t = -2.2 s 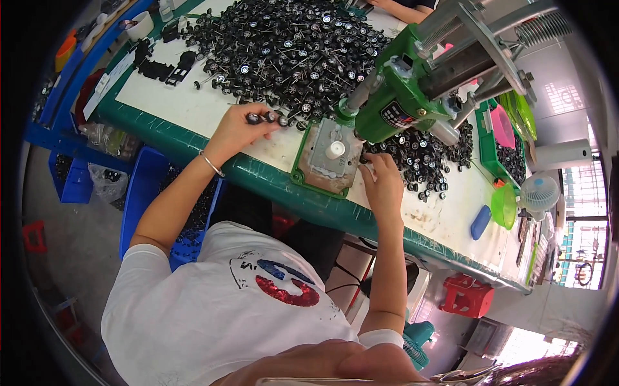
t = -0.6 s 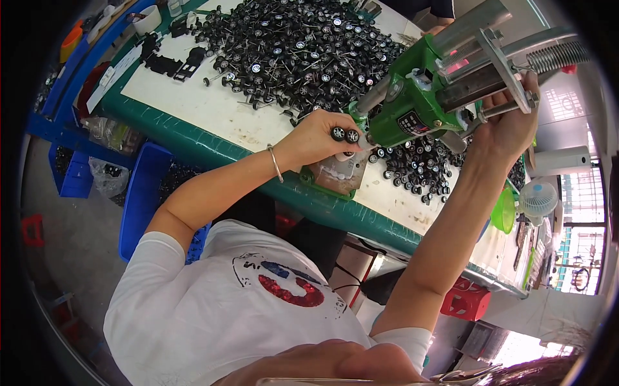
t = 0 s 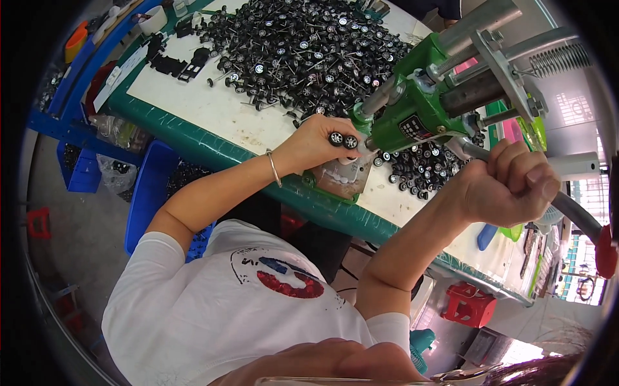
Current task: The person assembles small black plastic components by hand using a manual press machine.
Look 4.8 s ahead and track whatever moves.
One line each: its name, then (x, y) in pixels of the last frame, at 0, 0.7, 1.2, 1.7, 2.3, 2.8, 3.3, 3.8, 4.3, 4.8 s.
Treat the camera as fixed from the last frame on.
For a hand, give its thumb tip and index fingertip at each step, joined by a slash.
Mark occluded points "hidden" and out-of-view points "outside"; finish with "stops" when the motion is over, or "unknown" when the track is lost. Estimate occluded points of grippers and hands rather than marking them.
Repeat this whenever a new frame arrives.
metal press lever with red knob: (534, 187) (509, 98) (507, 91) (507, 91) (507, 91) (507, 91) (517, 97) (543, 158) (539, 171) (504, 87)
bunch of black wheels on axles: (343, 141) (277, 111) (300, 136) (273, 105) (309, 131) (338, 140) (339, 137) (338, 141) (339, 141) (279, 118)
small black wheel: hidden hidden (374, 162) (381, 157) (350, 152) (349, 154) (348, 157) hidden hidden hidden
left hand: (352, 160)/(354, 147) (300, 120)/(298, 119) (296, 137)/(303, 132) (296, 107)/(297, 105) (333, 146)/(331, 141) (359, 155)/(358, 145) (358, 155)/(359, 141) (357, 156)/(358, 143) (357, 155)/(358, 141) (295, 132)/(290, 122)
right hand: (555, 179)/(527, 181) (511, 110)/(497, 96) (375, 170)/(380, 162) (384, 167)/(386, 163) (360, 152)/(356, 145) (470, 142)/(463, 127) (539, 67)/(529, 69) (570, 139)/(544, 151) (570, 155)/(541, 161) (505, 93)/(498, 87)

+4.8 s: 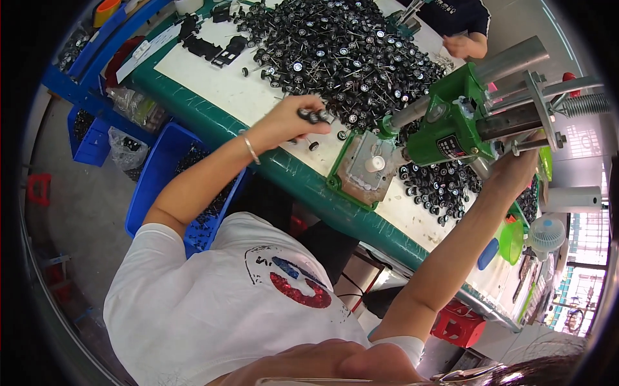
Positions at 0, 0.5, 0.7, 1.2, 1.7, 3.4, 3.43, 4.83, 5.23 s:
bunch of black wheels on axles: (314, 117) (320, 128) (341, 130) (365, 141) (376, 144) (366, 133) (365, 129) hidden hidden
small black wheel: hidden (401, 171) (401, 165) (379, 162) (377, 164) (378, 158) (376, 155) hidden hidden
left hand: (328, 134)/(323, 122) (327, 145)/(331, 137) (358, 145)/(357, 141) (377, 159)/(378, 151) (388, 163)/(387, 153) (382, 147)/(380, 143) (379, 142)/(378, 139) (331, 133)/(339, 130) (352, 141)/(356, 136)
right hand: (526, 127)/(521, 120) (398, 177)/(402, 167) (404, 174)/(405, 163) (389, 158)/(387, 150) (516, 153)/(504, 136) (550, 114)/(535, 109) (547, 114)/(533, 106) (383, 166)/(387, 155) (382, 168)/(385, 153)

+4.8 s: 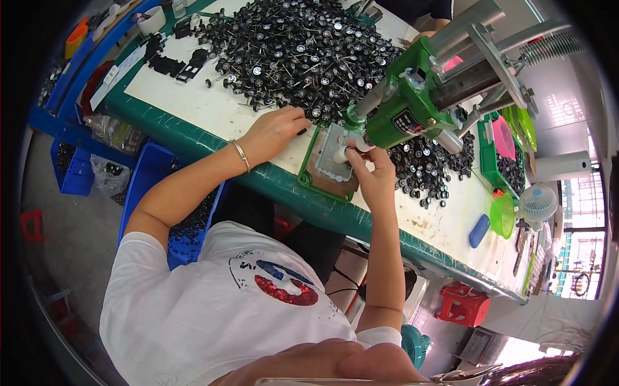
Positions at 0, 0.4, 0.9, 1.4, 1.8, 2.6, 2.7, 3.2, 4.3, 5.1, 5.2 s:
metal press lever with red knob: (497, 92) (497, 92) (497, 92) (510, 100) (523, 118) (525, 185) (524, 179) (499, 98) (495, 88) stops
bunch of black wheels on axles: hidden (323, 131) (343, 140) (341, 141) (341, 141) (338, 141) (338, 140) (316, 117) (264, 112) (342, 142) (343, 142)
small black wheel: hidden hidden hidden hidden hidden hidden hidden hidden (368, 156) (356, 156) (355, 156)
left hand: (297, 131)/(304, 127) (317, 136)/(320, 129) (355, 152)/(356, 148) (356, 151)/(358, 147) (352, 153)/(356, 148) (349, 153)/(357, 141) (349, 155)/(359, 136) (326, 135)/(326, 128) (272, 108)/(282, 107) (349, 155)/(348, 146) (352, 156)/(351, 148)
right hand: (351, 155)/(354, 144) (351, 158)/(352, 143) (477, 127)/(467, 112) (534, 70)/(519, 75) (549, 90)/(531, 105) (545, 178)/(520, 177) (547, 174)/(521, 175) (507, 76)/(493, 71) (374, 158)/(373, 153) (402, 149)/(398, 138) (420, 148)/(414, 137)

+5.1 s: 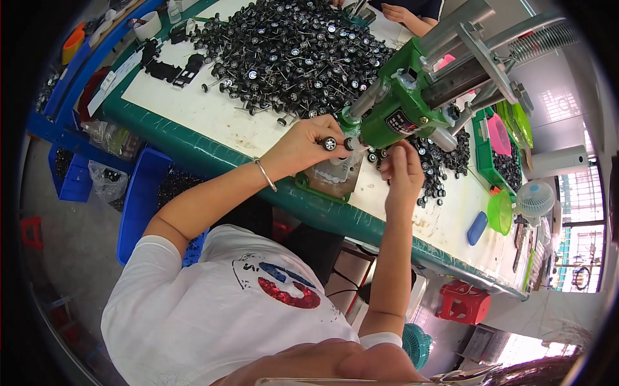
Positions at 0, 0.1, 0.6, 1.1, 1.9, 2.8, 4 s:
metal press lever with red knob: (488, 87) (488, 87) (496, 93) (514, 112) (519, 172) (493, 91) (493, 91)
bunch of black wheels on axles: (338, 144) (339, 143) (342, 138) (339, 143) (336, 145) (279, 118) (327, 133)
left hand: (345, 156)/(344, 148) (349, 157)/(347, 149) (356, 155)/(353, 147) (352, 157)/(349, 148) (350, 157)/(353, 146) (285, 128)/(283, 120) (333, 147)/(333, 145)
right hand: (398, 149)/(393, 138) (415, 147)/(410, 137) (512, 70)/(495, 60) (538, 91)/(516, 94) (543, 174)/(515, 157) (450, 138)/(442, 133) (344, 158)/(346, 148)

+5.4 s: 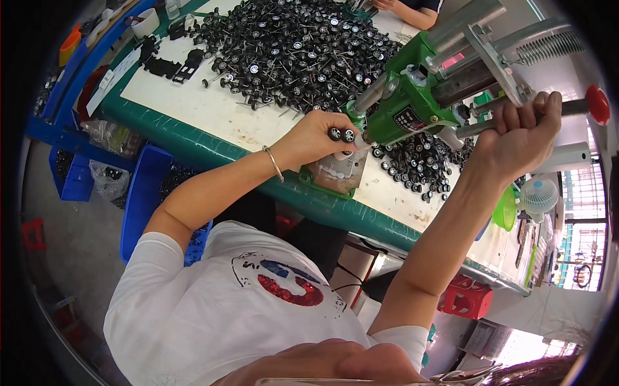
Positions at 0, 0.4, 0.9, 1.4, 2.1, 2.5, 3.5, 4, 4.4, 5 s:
metal press lever with red knob: (529, 117) (527, 169) (530, 117) (497, 85) (497, 85) (497, 85) (497, 87) (527, 117) (531, 134) (529, 163)
bunch of black wheels on axles: (340, 135) (338, 137) (343, 137) (284, 107) (270, 100) (304, 115) (338, 132) stops
small black wheel: hidden hidden hidden hidden (386, 167) (371, 154) (344, 152) (347, 153) (348, 154) hidden
left hand: (354, 150)/(359, 137) (350, 151)/(357, 138) (356, 149)/(364, 134) (294, 114)/(291, 105) (287, 108)/(280, 103) (318, 125)/(321, 122) (355, 150)/(358, 137) stops
right hand: (557, 96)/(537, 107) (554, 157)/(529, 165) (550, 98)/(532, 115) (478, 128)/(467, 120) (383, 171)/(386, 165) (377, 153)/(374, 149) (515, 79)/(494, 63) (552, 94)/(532, 109) (558, 117)/(532, 133) (552, 145)/(524, 163)

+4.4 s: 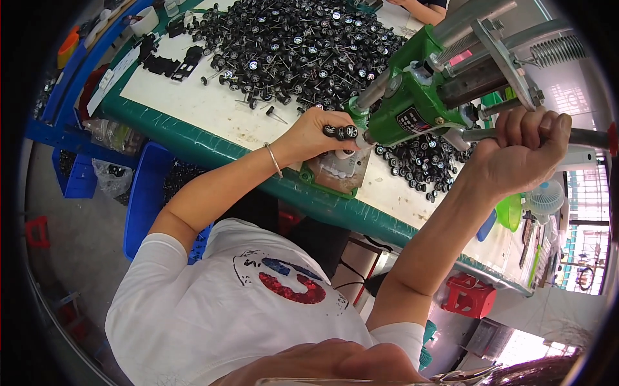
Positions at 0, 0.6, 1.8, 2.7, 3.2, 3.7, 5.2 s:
metal press lever with red knob: (540, 134) (537, 166) (503, 82) (503, 82) (510, 84) (536, 113) (529, 126)
bunch of black wheels on axles: (339, 132) (339, 133) (278, 108) (338, 130) stops
small black wheel: hidden hidden (396, 157) (368, 153) (348, 150) (348, 152) hidden
left hand: (356, 152)/(358, 138) (353, 149)/(355, 135) (291, 121)/(286, 112) (355, 150)/(357, 139) (357, 146)/(359, 135) (356, 149)/(354, 137) (351, 148)/(351, 135)
right hand: (568, 117)/(541, 133) (562, 147)/(532, 164) (393, 162)/(397, 155) (391, 145)/(403, 129) (533, 60)/(512, 47) (564, 93)/(544, 101) (562, 105)/(539, 120)

